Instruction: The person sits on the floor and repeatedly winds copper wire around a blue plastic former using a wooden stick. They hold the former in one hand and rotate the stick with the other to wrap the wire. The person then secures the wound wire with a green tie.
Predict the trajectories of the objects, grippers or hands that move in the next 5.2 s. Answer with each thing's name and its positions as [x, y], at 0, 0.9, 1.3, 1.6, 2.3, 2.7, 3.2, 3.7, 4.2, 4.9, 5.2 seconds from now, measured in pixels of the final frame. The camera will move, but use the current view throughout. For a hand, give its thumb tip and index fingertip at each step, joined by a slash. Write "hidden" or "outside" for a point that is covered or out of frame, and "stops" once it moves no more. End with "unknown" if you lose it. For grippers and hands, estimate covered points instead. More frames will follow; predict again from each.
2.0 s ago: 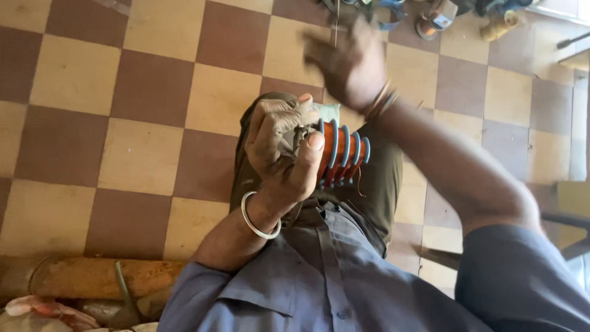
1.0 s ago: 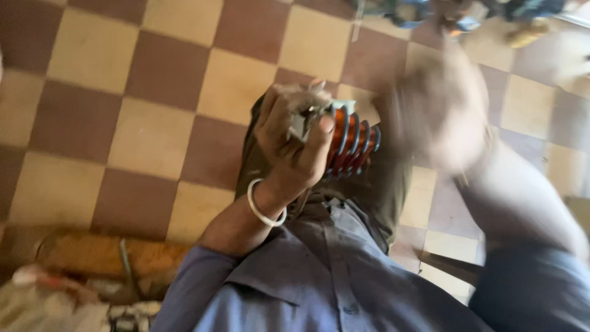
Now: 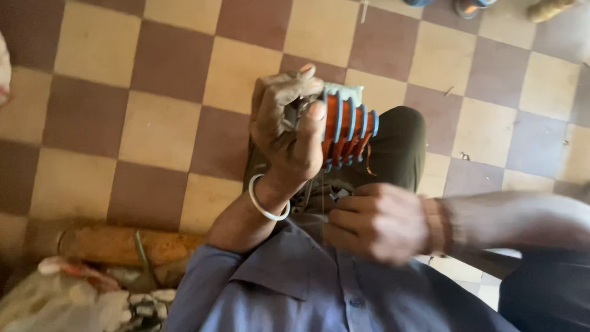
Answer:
blue coil former on metal bar: [346, 132] [355, 139] [354, 132] [361, 148] [345, 142] [371, 146] [355, 132] [346, 133] [343, 137] [344, 133] [375, 149]
copper wire strand: [324, 196] hidden hidden hidden hidden hidden [330, 196] [324, 191] [324, 197] [324, 207] [347, 64]
left hand: [321, 105]/[316, 88] [331, 112]/[328, 94] [329, 105]/[325, 89] [341, 118]/[337, 96] [322, 115]/[318, 97] [350, 119]/[344, 98] [332, 104]/[325, 89] [324, 109]/[317, 92] [318, 110]/[312, 92] [322, 107]/[316, 93] [356, 119]/[351, 100]
right hand: [348, 227]/[340, 217] [352, 48]/[330, 46] [371, 184]/[368, 176] [335, 48]/[336, 43] [321, 145]/[313, 136] [369, 39]/[364, 46] [364, 206]/[351, 198] [344, 219]/[328, 213] [324, 174]/[314, 165] [354, 229]/[340, 225] [368, 23]/[358, 32]

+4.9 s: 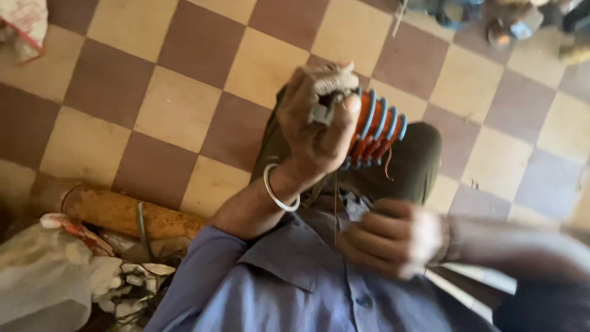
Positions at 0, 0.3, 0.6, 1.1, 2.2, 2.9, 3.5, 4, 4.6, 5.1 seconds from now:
blue coil former on metal bar: [375, 127] [405, 147] [378, 129] [384, 132] [388, 140] [366, 125] [376, 122] [388, 133] [373, 125] [387, 133]
copper wire strand: [336, 203] [384, 63] [338, 196] hidden hidden hidden hidden hidden hidden hidden
left hand: [357, 97]/[353, 83] [392, 112]/[389, 93] [358, 94]/[354, 81] [367, 94]/[361, 81] [370, 105]/[369, 88] [347, 93]/[344, 77] [357, 92]/[355, 75] [368, 100]/[366, 80] [353, 90]/[352, 74] [372, 96]/[366, 82]
right hand: [363, 230]/[350, 224] [413, 25]/[402, 31] [350, 225]/[346, 228] [345, 200]/[329, 193] [352, 132]/[346, 116] [339, 187]/[332, 170] [342, 178]/[334, 167] [353, 118]/[344, 113] [341, 141]/[335, 132] [374, 80]/[364, 70]

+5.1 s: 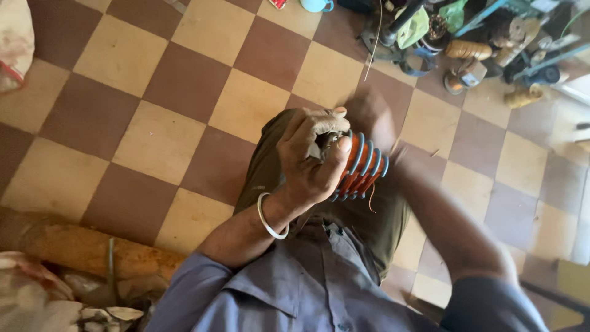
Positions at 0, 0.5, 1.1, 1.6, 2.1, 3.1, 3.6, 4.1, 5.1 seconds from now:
blue coil former on metal bar: [360, 166] [361, 164] [363, 160] [368, 159] [358, 148] [334, 140] [335, 144] [358, 154] [363, 158]
left hand: [346, 134]/[340, 121] [346, 131]/[344, 118] [348, 131]/[345, 117] [351, 130]/[349, 118] [341, 121]/[339, 109] [320, 112]/[315, 104] [319, 116]/[315, 106] [341, 126]/[337, 113] [345, 128]/[344, 115]
right hand: [349, 119]/[339, 111] [364, 87]/[357, 86] [356, 88]/[360, 81] [373, 105]/[370, 104] [389, 178]/[383, 177] [330, 242]/[315, 230] [319, 208]/[310, 190] [336, 116]/[330, 116] [376, 124]/[367, 118]

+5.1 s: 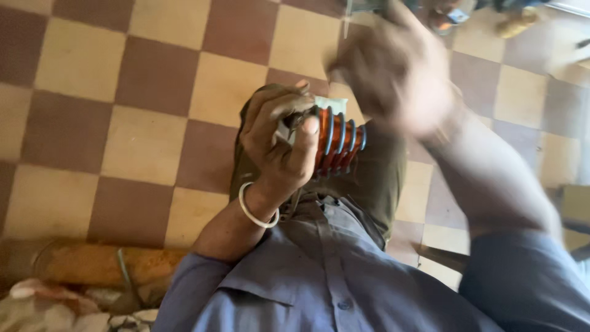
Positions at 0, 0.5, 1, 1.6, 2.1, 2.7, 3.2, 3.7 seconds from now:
blue coil former on metal bar: [336, 142] [320, 141] [318, 139] [329, 137] [332, 134] [328, 134] [306, 136] [307, 142]
left hand: [311, 113]/[308, 98] [296, 115]/[292, 100] [291, 115]/[288, 99] [302, 111]/[298, 99] [304, 107]/[302, 92] [304, 110]/[302, 95] [279, 112]/[276, 99] [278, 127]/[270, 103]
right hand: [349, 97]/[338, 93] [332, 144]/[323, 138] [361, 207]/[346, 189] [335, 117]/[333, 111] [346, 167]/[340, 158] [363, 160]/[354, 158] [330, 225]/[312, 217] [308, 168]/[300, 159]

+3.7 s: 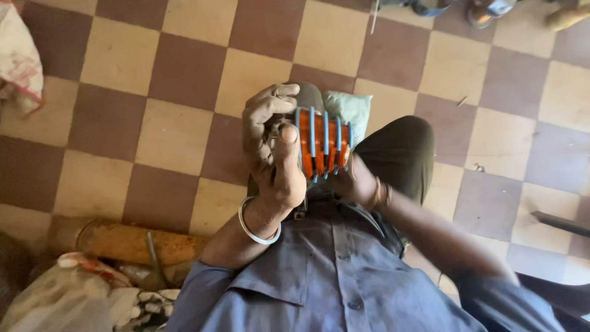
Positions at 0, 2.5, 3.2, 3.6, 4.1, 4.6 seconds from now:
blue coil former on metal bar: [323, 144] [226, 140] outside outside outside outside
copper wire strand: hidden [365, 229] hidden hidden hidden outside
left hand: [295, 129]/[288, 105] [178, 137]/[170, 96] outside outside outside outside
right hand: [327, 167]/[320, 157] [518, 241]/[531, 239] [326, 111]/[326, 112] [333, 124]/[335, 125] [326, 119]/[329, 121] [345, 95]/[346, 98]

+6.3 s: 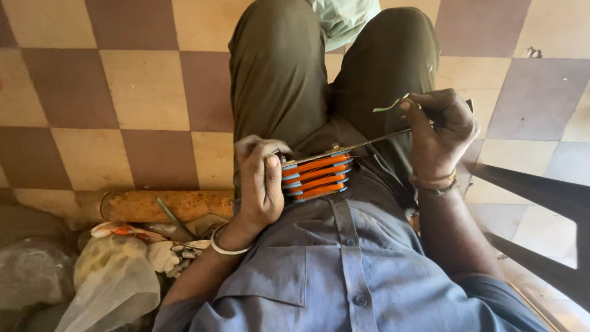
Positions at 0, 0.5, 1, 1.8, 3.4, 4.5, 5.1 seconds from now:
blue coil former on metal bar: [315, 176] [317, 156] [317, 161] [311, 144] [321, 154] [321, 175] [322, 178]
green tie: [391, 105] [347, 100] [353, 133] [325, 140] hidden [333, 104] [344, 113]
left hand: [275, 155]/[284, 148] [283, 133]/[286, 130] [286, 138]/[285, 133] [327, 169]/[322, 121] [291, 139]/[286, 141] [301, 169]/[302, 159] [304, 175]/[305, 170]
right hand: [406, 102]/[415, 104] [373, 113]/[376, 109] [355, 121]/[356, 113] [331, 144]/[347, 126] [427, 148]/[431, 148] [338, 122]/[336, 116] [345, 128]/[347, 123]

